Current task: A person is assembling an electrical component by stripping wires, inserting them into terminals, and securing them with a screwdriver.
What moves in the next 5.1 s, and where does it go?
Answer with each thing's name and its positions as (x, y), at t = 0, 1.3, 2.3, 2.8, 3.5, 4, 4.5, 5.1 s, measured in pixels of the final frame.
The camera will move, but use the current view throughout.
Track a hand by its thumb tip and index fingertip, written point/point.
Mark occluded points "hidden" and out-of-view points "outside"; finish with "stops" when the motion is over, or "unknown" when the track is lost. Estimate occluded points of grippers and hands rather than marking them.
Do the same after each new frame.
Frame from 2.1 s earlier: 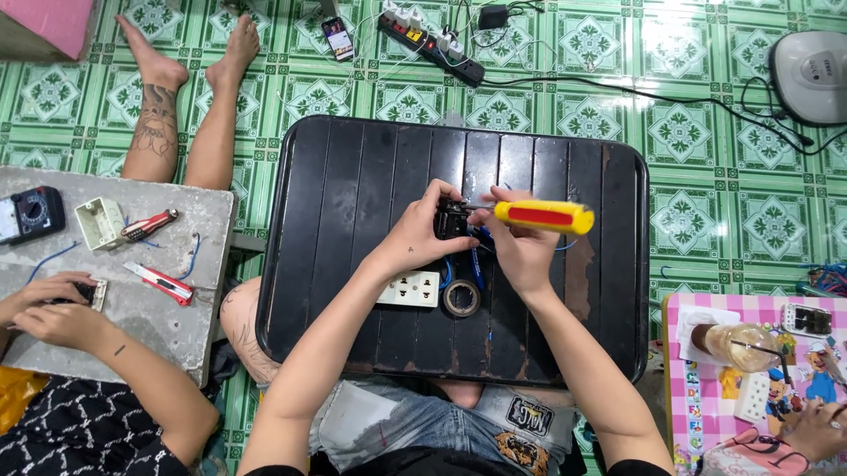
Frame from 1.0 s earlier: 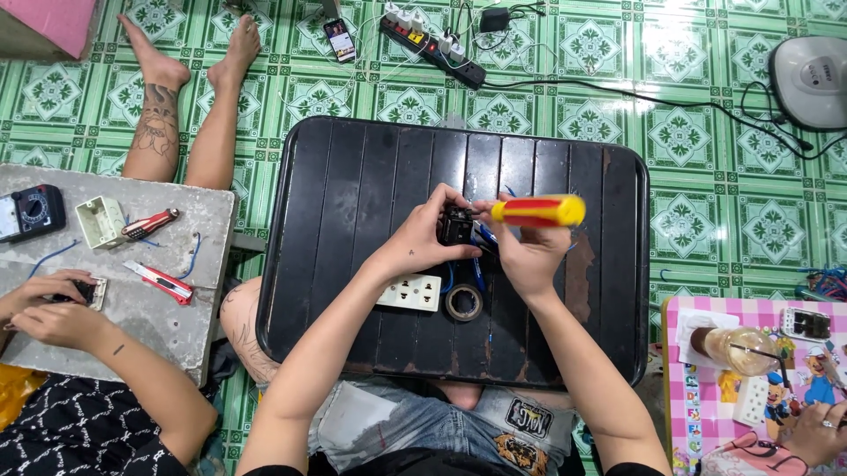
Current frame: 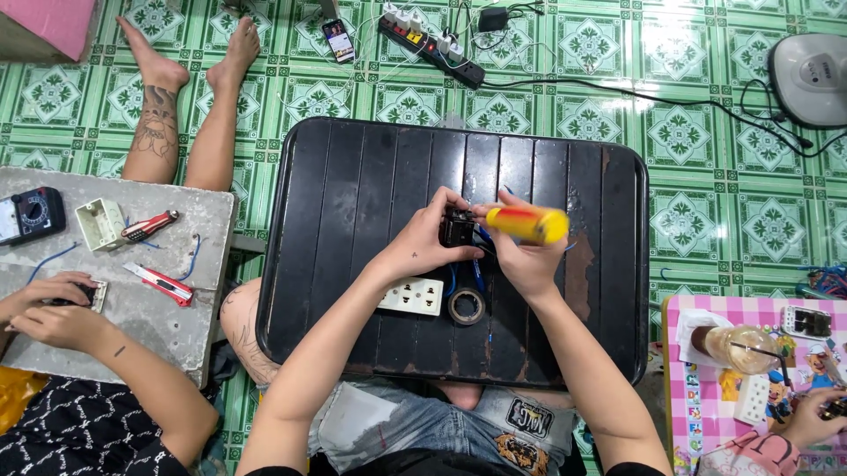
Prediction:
yellow and red screwdriver: (521, 222) (527, 202) (534, 208) (541, 225) (522, 217) (511, 213) (506, 215) (525, 206)
right hand: (477, 220)/(493, 197) (486, 215)/(494, 190) (487, 215)/(492, 201) (483, 223)/(494, 196) (475, 219)/(484, 194) (480, 221)/(493, 193) (478, 219)/(489, 187) (480, 215)/(500, 178)

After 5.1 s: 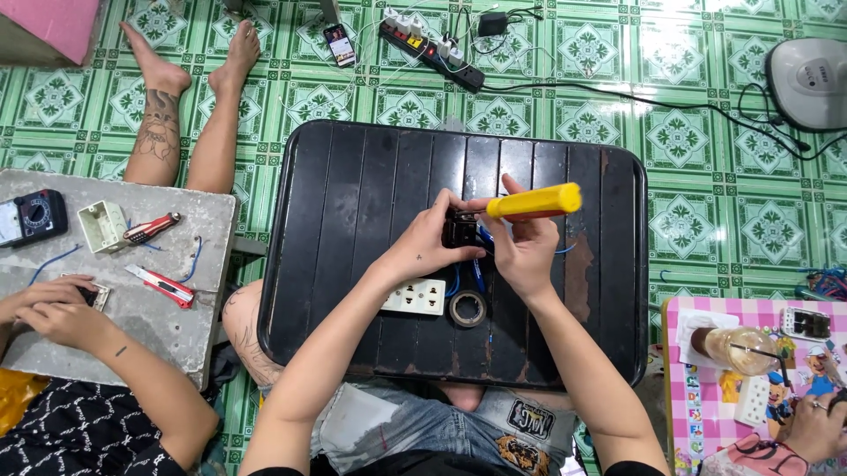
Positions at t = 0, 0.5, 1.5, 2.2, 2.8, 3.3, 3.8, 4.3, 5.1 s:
yellow and red screwdriver: (524, 204) (536, 186) (494, 201) (494, 201) (494, 201) (494, 201) (494, 201) (494, 201) (517, 193)
black socket terminal block: (461, 230) (456, 220) (465, 227) (466, 246) (466, 246) (464, 244) (465, 236) (462, 238) (456, 234)
short blue wire: (510, 195) (510, 195) (515, 201) (573, 173) (562, 182) (563, 200) (526, 213) (514, 202) (496, 176)
left hand: (481, 257)/(463, 214) (473, 252)/(461, 195) (476, 264)/(478, 216) (476, 275)/(491, 232) (477, 273)/(494, 228) (477, 269)/(494, 225) (482, 262)/(490, 197) (486, 265)/(495, 216) (481, 258)/(488, 207)
right hand: (480, 215)/(500, 179) (529, 223)/(532, 189) (525, 220)/(523, 204) (530, 193)/(520, 195) (517, 217)/(502, 226) (519, 217)/(500, 223) (506, 206)/(490, 210) (498, 200)/(487, 201) (517, 210)/(525, 195)

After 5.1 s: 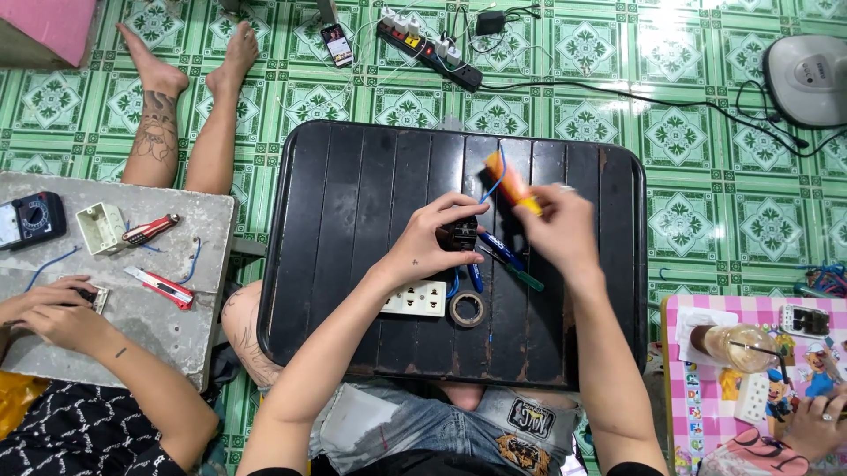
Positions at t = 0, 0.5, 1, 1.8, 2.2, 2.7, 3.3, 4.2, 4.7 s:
yellow and red screwdriver: (519, 193) (599, 193) (532, 226) (526, 235) (520, 241) (477, 236) (507, 216) (499, 225) (493, 222)
short blue wire: (498, 176) (485, 175) stops
left hand: (483, 258)/(490, 207) (484, 257)/(484, 204) (482, 253)/(479, 198) (478, 251)/(475, 199) stops
right hand: (519, 211)/(527, 196) (566, 192)/(593, 174) (500, 227)/(533, 206) (527, 246)/(562, 238) (515, 248)/(533, 244) (500, 240)/(494, 248) (514, 234)/(502, 241) (519, 243)/(514, 241) (526, 252)/(507, 251)

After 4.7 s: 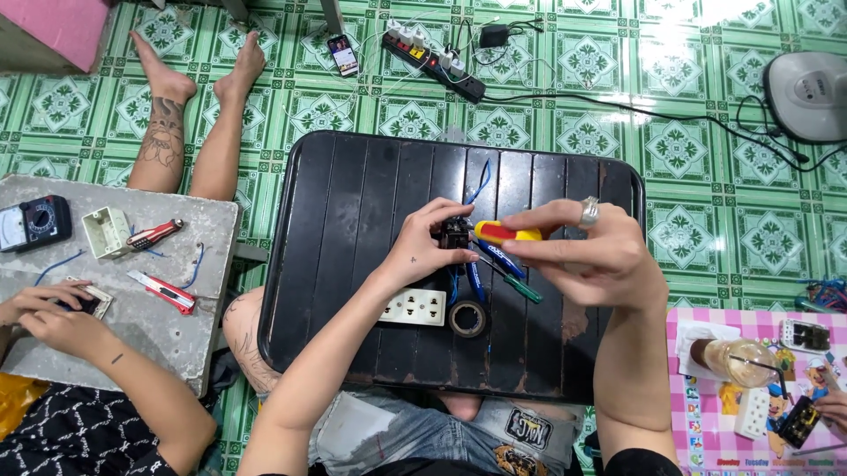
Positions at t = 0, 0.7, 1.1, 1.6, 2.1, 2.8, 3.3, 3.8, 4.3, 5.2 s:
yellow and red screwdriver: hidden hidden hidden (552, 12) (486, 3) outside outside outside hidden (549, 263)
black socket terminal block: (453, 234) (456, 234) (456, 234) (466, 215) stops
short blue wire: (483, 180) (483, 180) (484, 177) (505, 162) (491, 150) (485, 151) (483, 150) (481, 149) (480, 149) (488, 156)
left hand: (474, 258)/(473, 206) (477, 260)/(475, 206) (477, 260)/(476, 205) (484, 243)/(489, 190) (481, 232)/(480, 180) (480, 233)/(479, 177) (480, 232)/(478, 178) (481, 232)/(479, 179) (483, 234)/(481, 181) (481, 239)/(480, 174)
right hand: (528, 258)/(510, 258) (518, 254)/(512, 253) (531, 256)/(520, 246) (548, 233)/(535, 232) (525, 221)/(504, 225) (512, 222)/(500, 228) (503, 225)/(495, 213) (503, 221)/(507, 205) (503, 198)/(516, 185) (574, 233)/(580, 237)

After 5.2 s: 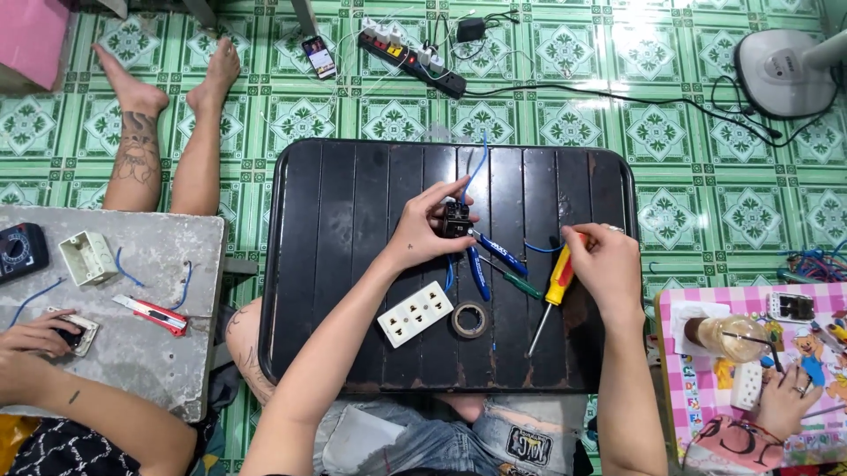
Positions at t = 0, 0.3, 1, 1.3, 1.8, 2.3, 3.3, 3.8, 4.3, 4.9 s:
yellow and red screwdriver: (560, 280) (564, 255) stops
short blue wire: (480, 160) (497, 163) (485, 161) (494, 161) (500, 161) (485, 157) (485, 166) (486, 162) (487, 163) (496, 166)
short blue wire: (541, 249) (541, 249) (481, 206) (481, 203) (506, 196) (477, 206) (483, 213) (492, 211) (494, 211) (483, 208)
left hand: (477, 243)/(473, 178) (479, 244)/(478, 185) (477, 250)/(474, 183) (476, 249)/(464, 185) (478, 236)/(466, 188) (472, 215)/(469, 205) (468, 210)/(472, 212) (465, 205)/(470, 195) (468, 210)/(467, 209) (468, 211)/(466, 216)
right hand: (567, 231)/(573, 234) (549, 244)/(557, 228) (488, 200)/(488, 200) (497, 199)/(487, 195) (507, 196)/(506, 180) (481, 213)/(479, 205) (493, 215)/(483, 211) (487, 216)/(485, 206) (488, 214)/(485, 206) (484, 209)/(488, 201)

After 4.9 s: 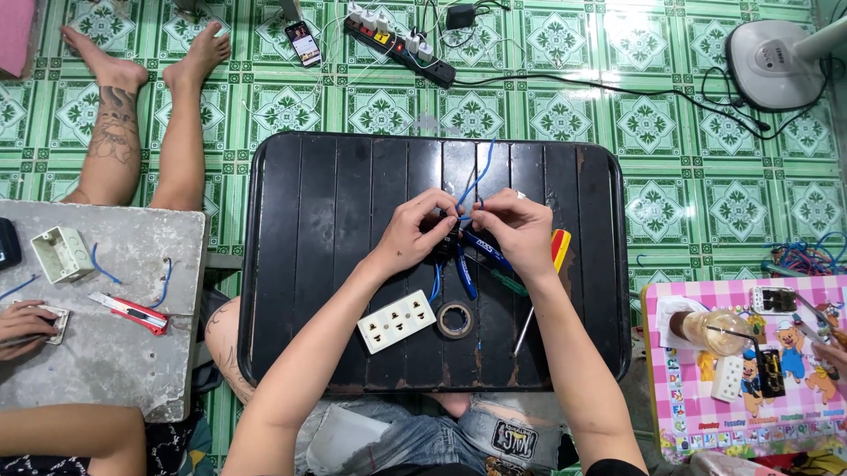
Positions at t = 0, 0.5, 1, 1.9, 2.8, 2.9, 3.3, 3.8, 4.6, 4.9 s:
short blue wire: (484, 169) (481, 164) (483, 163) (483, 163) (478, 163) (478, 163) (489, 171) (510, 173) (516, 174) (518, 168)
short blue wire: (471, 214) (487, 205) (485, 199) (488, 198) (479, 211) (479, 212) (496, 215) (490, 219) (480, 228) (481, 221)
left hand: (457, 216)/(454, 221) (452, 212)/(452, 216) (452, 212)/(453, 216) (453, 214)/(455, 212) (445, 207)/(447, 211) (446, 207)/(447, 210) (456, 217)/(456, 205) (463, 251)/(450, 191) (461, 245)/(458, 203) (462, 242)/(459, 213)

